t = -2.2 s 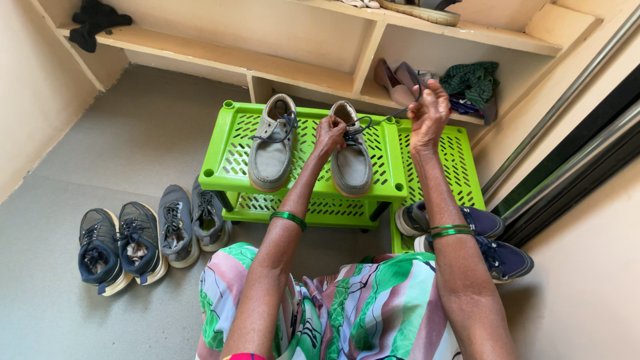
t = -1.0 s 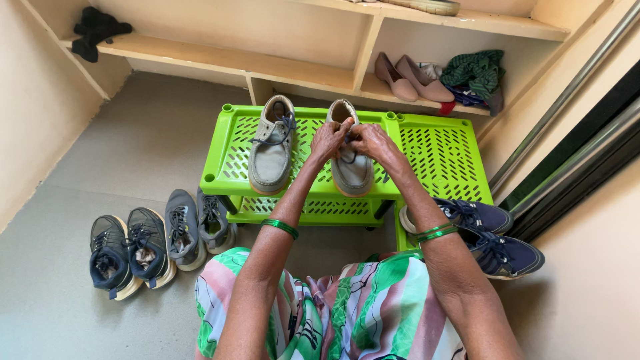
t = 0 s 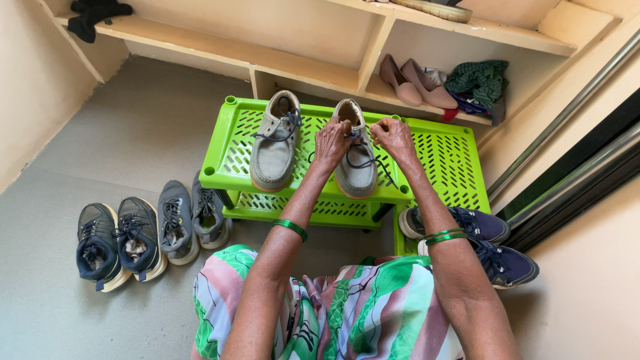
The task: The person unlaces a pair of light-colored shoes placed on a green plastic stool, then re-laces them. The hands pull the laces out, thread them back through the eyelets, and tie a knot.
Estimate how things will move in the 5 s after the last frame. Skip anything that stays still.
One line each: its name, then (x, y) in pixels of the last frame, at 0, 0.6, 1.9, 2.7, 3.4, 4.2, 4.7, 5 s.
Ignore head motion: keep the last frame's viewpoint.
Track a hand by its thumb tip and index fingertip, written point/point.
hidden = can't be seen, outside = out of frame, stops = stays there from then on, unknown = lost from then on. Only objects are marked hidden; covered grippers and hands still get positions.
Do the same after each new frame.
dark shoelace: (362, 148) (355, 146) (350, 143) (349, 137) (348, 139) (342, 141) stops
light grey boat shoe: (354, 153) (354, 151) (338, 153) (338, 151) (338, 149) (340, 155) (336, 150) (334, 150)
left hand: (354, 139)/(347, 130) (354, 140)/(346, 127) (350, 119)/(342, 118) (338, 125)/(338, 124) (335, 150)/(326, 145) (322, 133)/(322, 133) (331, 132)/(327, 128) (329, 132)/(325, 126)
right hand: (369, 126)/(370, 131) (356, 135)/(365, 141) (352, 132)/(347, 121) (352, 128)/(351, 121) (364, 158)/(367, 146) (354, 136)/(352, 129) (346, 128)/(347, 127) (348, 129)/(349, 126)

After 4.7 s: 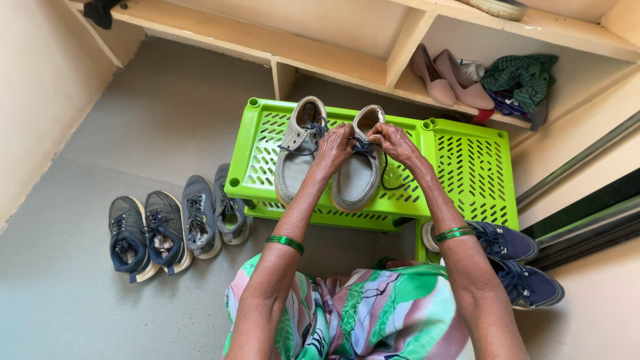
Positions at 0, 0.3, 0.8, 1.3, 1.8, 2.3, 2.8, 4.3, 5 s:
dark shoelace: (366, 148) (365, 149) (362, 145) (368, 146) (367, 147) (368, 146) (373, 145) (351, 152) (373, 131)
left hand: (354, 142)/(351, 137) (352, 140)/(349, 134) (347, 137)/(345, 132) (357, 146)/(356, 134) (356, 147)/(360, 132) (350, 143)/(369, 129) (365, 141)/(366, 136) (328, 163)/(334, 158) (358, 132)/(354, 125)
right hand: (371, 138)/(372, 136) (372, 139)/(374, 136) (370, 137)/(373, 131) (376, 140)/(374, 134) (396, 121)/(374, 124) (398, 124)/(378, 127) (389, 124)/(373, 128) (368, 139)/(367, 138) (410, 106)/(412, 100)

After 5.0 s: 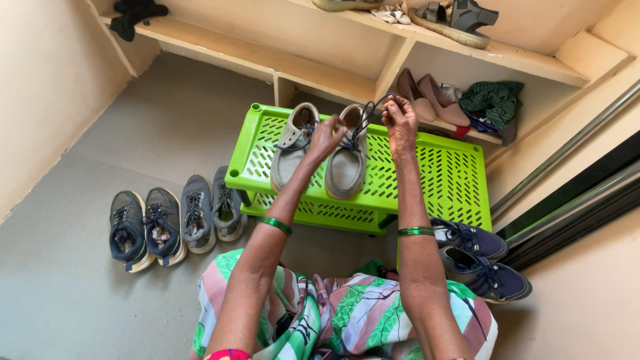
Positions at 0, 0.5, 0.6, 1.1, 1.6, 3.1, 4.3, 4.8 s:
dark shoelace: (360, 126) (359, 128) (353, 137) (361, 143) (352, 141) (338, 122) (355, 141) (359, 138)
left hand: (347, 128)/(344, 123) (347, 129)/(350, 125) (344, 114)/(347, 114) (353, 137)/(353, 133) (345, 109)/(342, 100) (301, 66)/(297, 62) (348, 144)/(347, 134) (351, 138)/(361, 131)
right hand: (390, 101)/(392, 96) (398, 108)/(412, 99) (394, 124)/(421, 111) (360, 149)/(364, 146) (373, 152)/(372, 148) (366, 140)/(360, 133) (365, 139)/(366, 139) (361, 139)/(360, 140)

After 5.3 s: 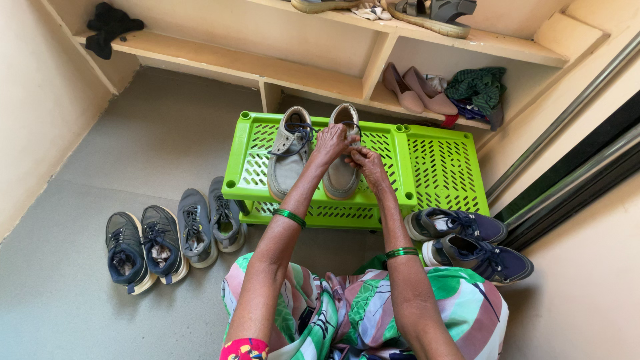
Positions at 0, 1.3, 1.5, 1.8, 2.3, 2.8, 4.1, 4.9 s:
left hand: (353, 140)/(343, 137) (392, 180)/(389, 182) (383, 166)/(386, 169) (331, 144)/(332, 136) (341, 124)/(343, 122) (336, 132)/(342, 127) (349, 124)/(343, 114) (329, 126)/(333, 126)
right hand: (354, 150)/(350, 148) (381, 147)/(369, 149) (394, 145)/(386, 144) (382, 144)/(391, 132) (351, 129)/(348, 125) (352, 125)/(354, 125) (355, 120)/(354, 120) (358, 151)/(362, 147)

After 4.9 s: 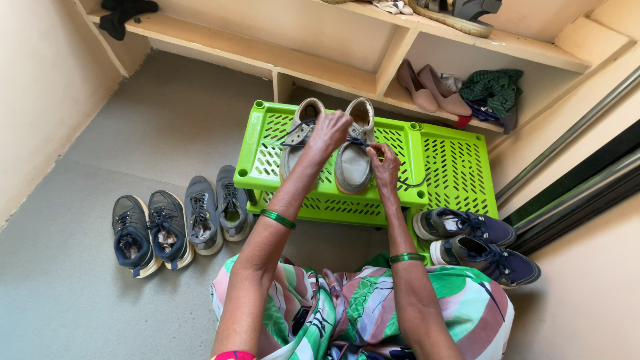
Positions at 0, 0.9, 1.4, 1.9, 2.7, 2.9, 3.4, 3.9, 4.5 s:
dark shoelace: (360, 144) (353, 150) (353, 153) (353, 150) (350, 155) (349, 151) (356, 148) (367, 153) (347, 143)
left hand: (339, 123)/(344, 123) (344, 135)/(344, 135) (339, 136)/(341, 133) (371, 128)/(359, 130) (358, 132)/(346, 125) (349, 144)/(343, 135) (364, 128)/(358, 127) (337, 150)/(333, 148) (342, 155)/(339, 142)
right hand: (368, 149)/(371, 145) (357, 145)/(360, 141) (362, 128)/(362, 132) (387, 100)/(379, 109) (364, 145)/(366, 141) (354, 150)/(356, 142) (389, 130)/(383, 131) (427, 145)/(431, 142) (356, 140)/(359, 137)

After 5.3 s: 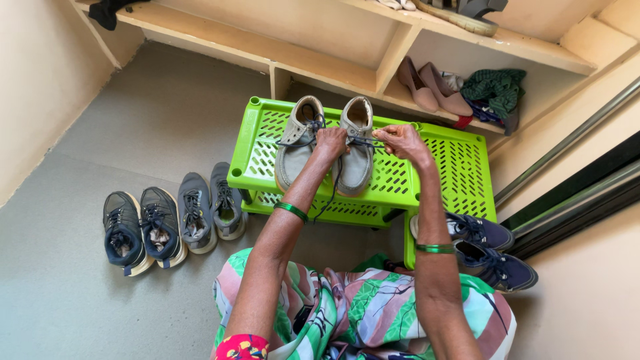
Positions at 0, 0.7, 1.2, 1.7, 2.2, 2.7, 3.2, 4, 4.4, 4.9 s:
dark shoelace: (361, 142) (385, 142) (370, 152) (379, 148) (423, 137) (437, 152) (412, 122) (363, 150) (359, 146) (355, 146)
left hand: (349, 152)/(341, 142) (347, 149)/(339, 143) (336, 143)/(337, 140) (353, 130)/(355, 130) (352, 124)/(354, 125) (455, 163)/(446, 151) (455, 94)/(460, 104) (363, 161)/(355, 128) (366, 158)/(357, 127) (369, 160)/(356, 128)
right hand: (375, 131)/(376, 138) (454, 104)/(446, 118) (386, 153)/(389, 148) (387, 147)/(388, 148) (500, 130)/(498, 133) (540, 70)/(537, 73) (409, 122)/(399, 125) (388, 150)/(389, 151) (368, 151)/(375, 153) (372, 147)/(373, 156)

